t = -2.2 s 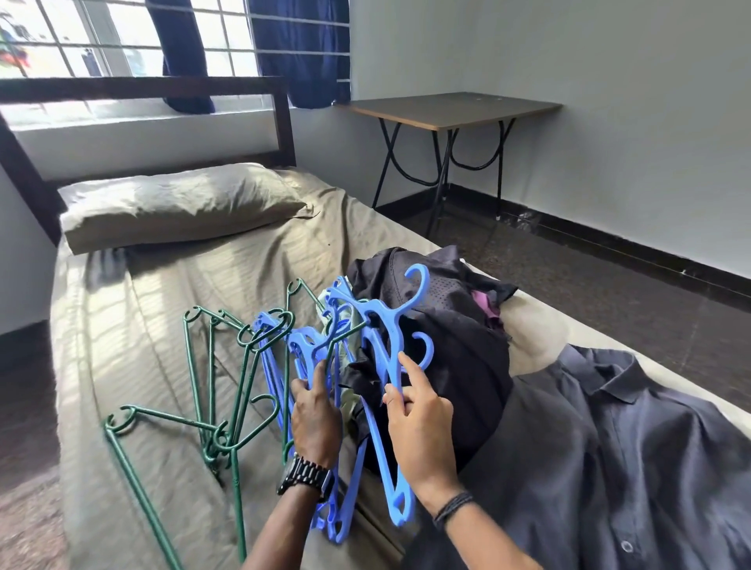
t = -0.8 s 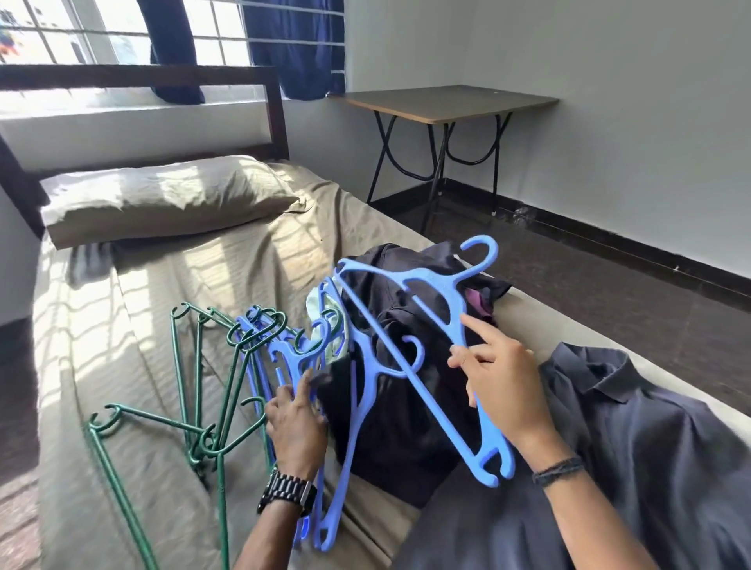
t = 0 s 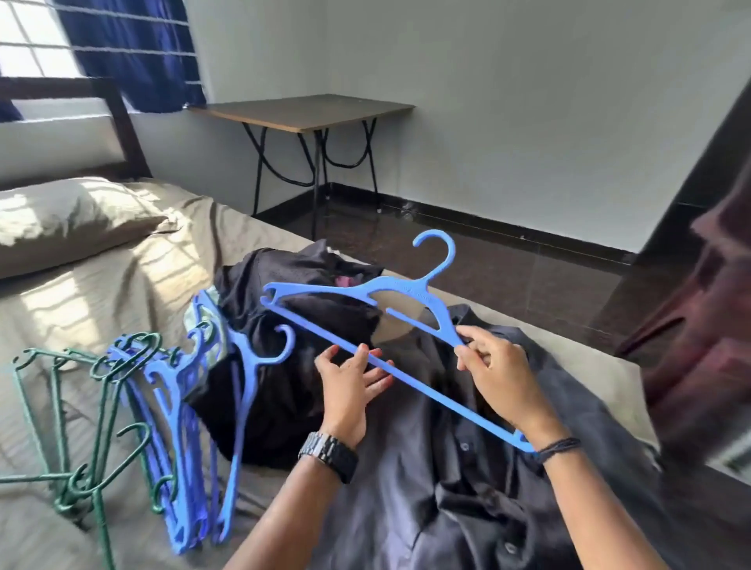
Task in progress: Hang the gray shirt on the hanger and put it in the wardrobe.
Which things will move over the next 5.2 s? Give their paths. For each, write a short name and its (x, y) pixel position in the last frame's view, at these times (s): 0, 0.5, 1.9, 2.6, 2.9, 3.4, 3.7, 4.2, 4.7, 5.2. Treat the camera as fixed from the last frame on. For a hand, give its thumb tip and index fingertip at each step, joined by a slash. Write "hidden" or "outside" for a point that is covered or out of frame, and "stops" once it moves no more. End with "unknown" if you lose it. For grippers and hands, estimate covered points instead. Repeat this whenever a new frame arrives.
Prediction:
blue plastic hanger: (399, 308) (495, 293) (487, 275) (469, 269) (479, 267) (489, 257) (490, 265) (522, 238) (600, 154) outside
gray button-up shirt: (469, 470) (494, 428) (485, 383) (473, 395) (470, 386) (494, 363) (503, 367) (533, 351) (599, 306) outside
left hand: (363, 348)/(346, 345) (466, 334)/(463, 337) (458, 298)/(451, 291) (460, 267)/(440, 280) (467, 264)/(444, 279) (473, 258)/(454, 266) (473, 264)/(457, 269) (514, 232)/(495, 250) (595, 149)/(575, 170) outside/(724, 23)
right hand: (459, 348)/(446, 334) (534, 316)/(551, 336) (504, 278)/(526, 292) (501, 341)/(495, 327) (514, 337)/(503, 317) (581, 298)/(582, 289) (594, 284)/(581, 279) (573, 258)/(571, 247) (637, 214)/(632, 204) outside

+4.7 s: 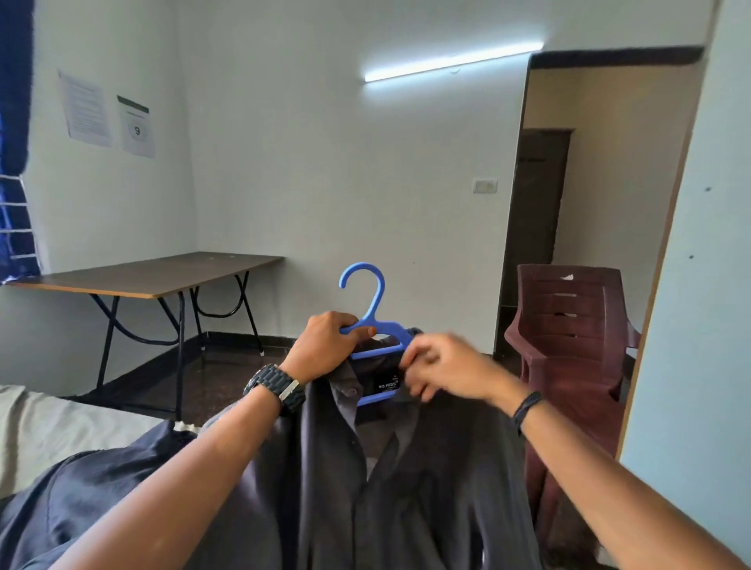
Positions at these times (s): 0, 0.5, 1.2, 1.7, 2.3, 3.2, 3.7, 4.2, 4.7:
blue plastic hanger: (375, 330) (416, 244) (447, 95) (432, 93) (406, 112) (410, 9) (369, 173) (374, 419) (394, 443)
gray button-up shirt: (381, 482) (425, 428) (443, 311) (441, 318) (421, 318) (427, 276) (412, 371) outside outside
left hand: (371, 326)/(362, 344) (410, 238)/(398, 263) (407, 103)/(397, 104) (360, 95)/(339, 140) (285, 159)/(272, 206) (350, 10)/(312, 21) (326, 184)/(304, 191) (350, 424)/(342, 423) (372, 448)/(365, 448)
right hand: (410, 375)/(403, 369) (475, 280)/(478, 282) (489, 111)/(500, 114) (452, 89)/(468, 100) (433, 99)/(443, 118) (578, 64)/(557, 104) (500, 232)/(486, 241) (468, 485)/(463, 480) (499, 512)/(500, 510)

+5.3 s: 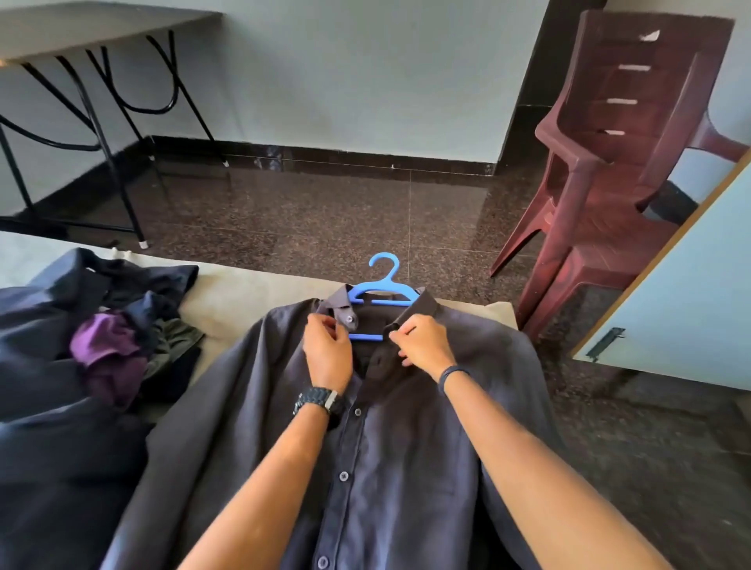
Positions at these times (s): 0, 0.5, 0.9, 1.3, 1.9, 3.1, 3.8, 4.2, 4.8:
gray button-up shirt: (375, 441) (368, 452) (368, 450) (363, 453) (368, 457) (367, 458) (371, 426) (373, 410) (373, 404)
left hand: (338, 326)/(338, 327) (353, 373)/(357, 361) (358, 368)/(347, 363) (360, 368)/(346, 363) (360, 368)/(345, 368) (364, 369)/(346, 365) (356, 341)/(359, 337) (373, 309)/(373, 318) (372, 309)/(374, 315)
right hand: (395, 335)/(398, 344) (362, 378)/(389, 350) (378, 370)/(383, 383) (370, 373)/(366, 366) (372, 374)/(369, 365) (366, 374)/(367, 372) (385, 331)/(383, 332) (386, 314)/(384, 323) (387, 323)/(379, 318)

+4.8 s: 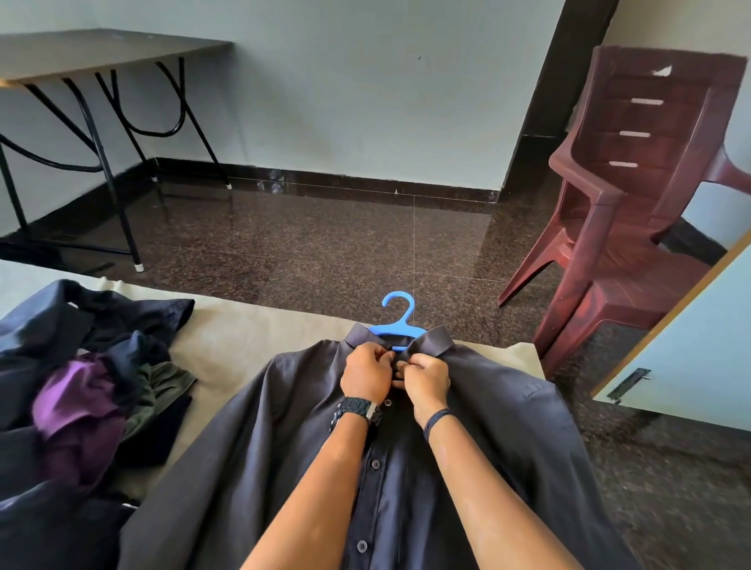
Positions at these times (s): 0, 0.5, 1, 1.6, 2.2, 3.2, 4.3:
gray button-up shirt: (387, 464) (387, 468) (387, 472) (389, 474) (388, 469) (394, 428) outside
left hand: (386, 352)/(388, 359) (383, 358)/(389, 368) (383, 364)/(387, 365) (390, 376)/(389, 366) (382, 365)/(392, 367) (387, 336)/(378, 327) unknown
right hand: (402, 368)/(394, 362) (396, 368)/(393, 376) (398, 368)/(391, 368) (397, 371)/(395, 378) (397, 365)/(393, 373) (422, 343)/(425, 337) unknown

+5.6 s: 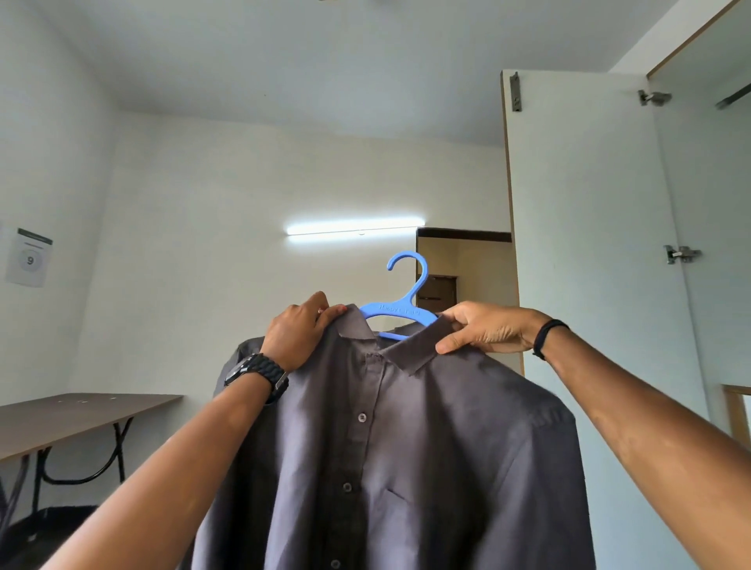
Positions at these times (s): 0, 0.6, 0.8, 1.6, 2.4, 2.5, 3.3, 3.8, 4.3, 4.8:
blue plastic hanger: (399, 310) (419, 296) (421, 290) (432, 314) (639, 300) (654, 288) outside outside outside outside
gray button-up shirt: (399, 452) (426, 439) (424, 438) (439, 482) (672, 429) (691, 414) outside outside outside outside
left hand: (340, 302)/(322, 316) (262, 386)/(273, 377) (254, 368)/(271, 375) (413, 319)/(403, 321) (647, 347)/(637, 339) (654, 333)/(648, 319) outside outside outside outside
right hand: (437, 354)/(418, 344) (455, 322)/(442, 307) (459, 321)/(444, 306) (501, 362)/(492, 361) (717, 321)/(730, 330) (728, 307)/(738, 316) outside outside outside outside

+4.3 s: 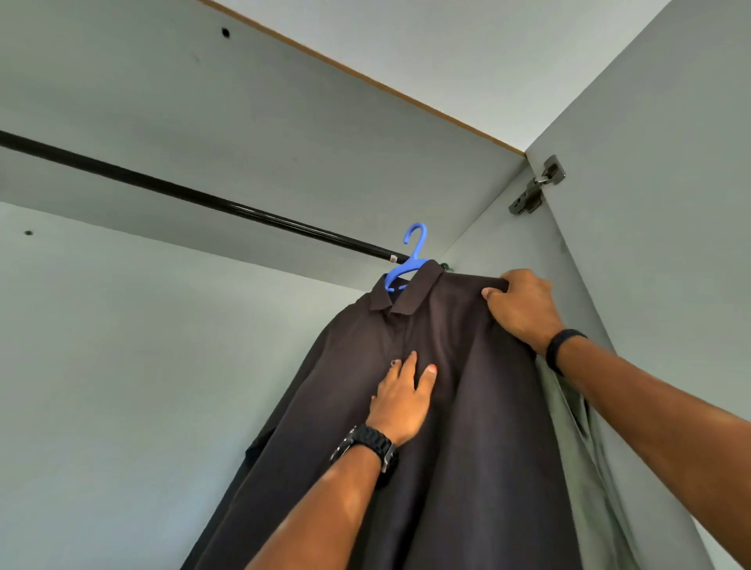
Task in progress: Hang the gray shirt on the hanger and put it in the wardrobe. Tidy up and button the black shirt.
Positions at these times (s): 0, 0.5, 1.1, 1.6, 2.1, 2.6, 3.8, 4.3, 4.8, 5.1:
blue plastic hanger: (407, 267) (416, 289) (428, 303) (433, 292) (433, 292) hidden hidden hidden hidden hidden
gray button-up shirt: (422, 429) (436, 411) (454, 432) (474, 448) (458, 498) (458, 498) hidden hidden hidden hidden
left hand: (433, 368)/(413, 349) (424, 381)/(424, 376) (444, 368)/(429, 355) (503, 379)/(491, 367) (504, 500)/(508, 465) unknown
right hand: (489, 288)/(493, 300) (466, 292)/(468, 297) (475, 327)/(477, 309) (518, 352)/(529, 330) (544, 496)/(549, 473) unknown

